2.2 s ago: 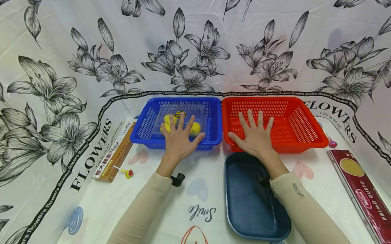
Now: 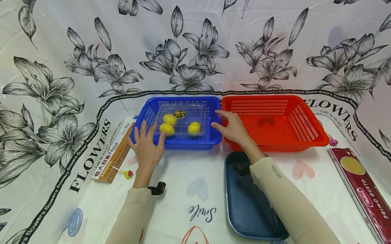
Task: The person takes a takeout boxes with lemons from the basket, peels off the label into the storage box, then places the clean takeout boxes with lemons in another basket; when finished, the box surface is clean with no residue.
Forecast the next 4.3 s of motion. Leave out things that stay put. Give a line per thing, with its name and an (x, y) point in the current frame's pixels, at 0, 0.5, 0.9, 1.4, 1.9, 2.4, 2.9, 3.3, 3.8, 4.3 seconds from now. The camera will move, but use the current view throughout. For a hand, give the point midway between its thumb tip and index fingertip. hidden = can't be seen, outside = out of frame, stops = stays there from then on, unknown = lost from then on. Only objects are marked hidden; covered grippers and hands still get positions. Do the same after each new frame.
left hand: (155, 128) (145, 128) (141, 128) (137, 130) stops
right hand: (210, 118) (200, 115) (195, 116) (193, 118) (192, 118) (192, 118) (191, 114) (190, 108) stops

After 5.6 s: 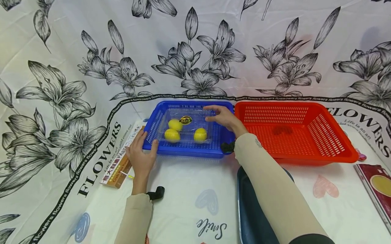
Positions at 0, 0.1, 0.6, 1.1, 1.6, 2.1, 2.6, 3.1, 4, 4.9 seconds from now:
clear plastic box with lemons: (186, 126) (186, 126) (185, 126) (185, 126) (184, 125) (184, 125) (184, 125) (184, 126) (184, 126) (191, 119)

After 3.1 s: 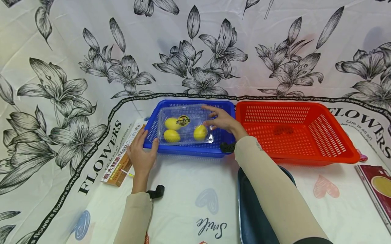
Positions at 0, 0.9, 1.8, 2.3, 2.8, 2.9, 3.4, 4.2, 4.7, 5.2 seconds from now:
clear plastic box with lemons: (185, 125) (185, 125) (192, 118) (200, 115) (212, 120) (214, 121) (218, 134) (208, 168) (201, 183) (199, 184)
black and gold label sticker: (183, 121) (183, 121) (190, 112) (199, 109) (212, 113) (214, 115) (218, 127) (206, 162) (198, 179) (196, 178)
right hand: (198, 115) (198, 116) (208, 108) (219, 106) (237, 111) (240, 113) (247, 126) (237, 161) (224, 175) (221, 176)

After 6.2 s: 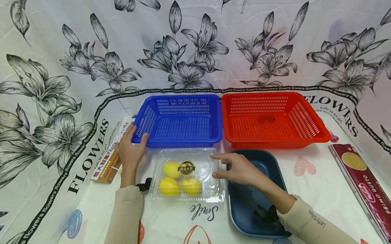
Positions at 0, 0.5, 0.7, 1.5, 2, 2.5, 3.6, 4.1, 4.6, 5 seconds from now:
right hand: (207, 167) (209, 167) (211, 165) (215, 154) (212, 150) (198, 153) (182, 167) stops

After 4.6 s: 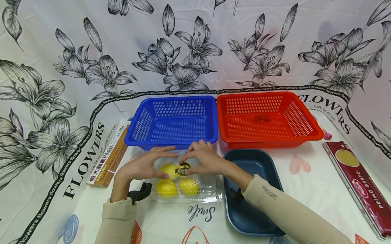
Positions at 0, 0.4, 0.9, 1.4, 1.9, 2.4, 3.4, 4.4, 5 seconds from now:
black and gold label sticker: (183, 169) (182, 169) (182, 168) (184, 165) (204, 153) (225, 161) (236, 170) (235, 173) (235, 173)
right hand: (178, 170) (178, 170) (178, 168) (180, 164) (201, 152) (221, 158) (230, 167) (232, 169) (235, 165)

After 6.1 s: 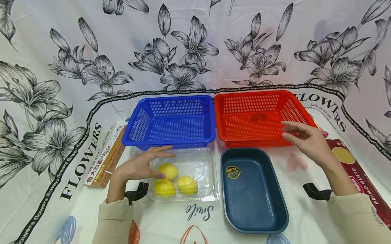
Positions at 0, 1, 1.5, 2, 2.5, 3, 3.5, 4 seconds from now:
clear plastic box with lemons: (182, 174) (182, 174) (182, 174) (182, 174) (182, 175) (182, 178) (183, 181) (184, 184)
left hand: (165, 166) (163, 166) (161, 162) (156, 162) (156, 162) (157, 162) (158, 164) (158, 166)
right hand: (279, 130) (302, 123) stops

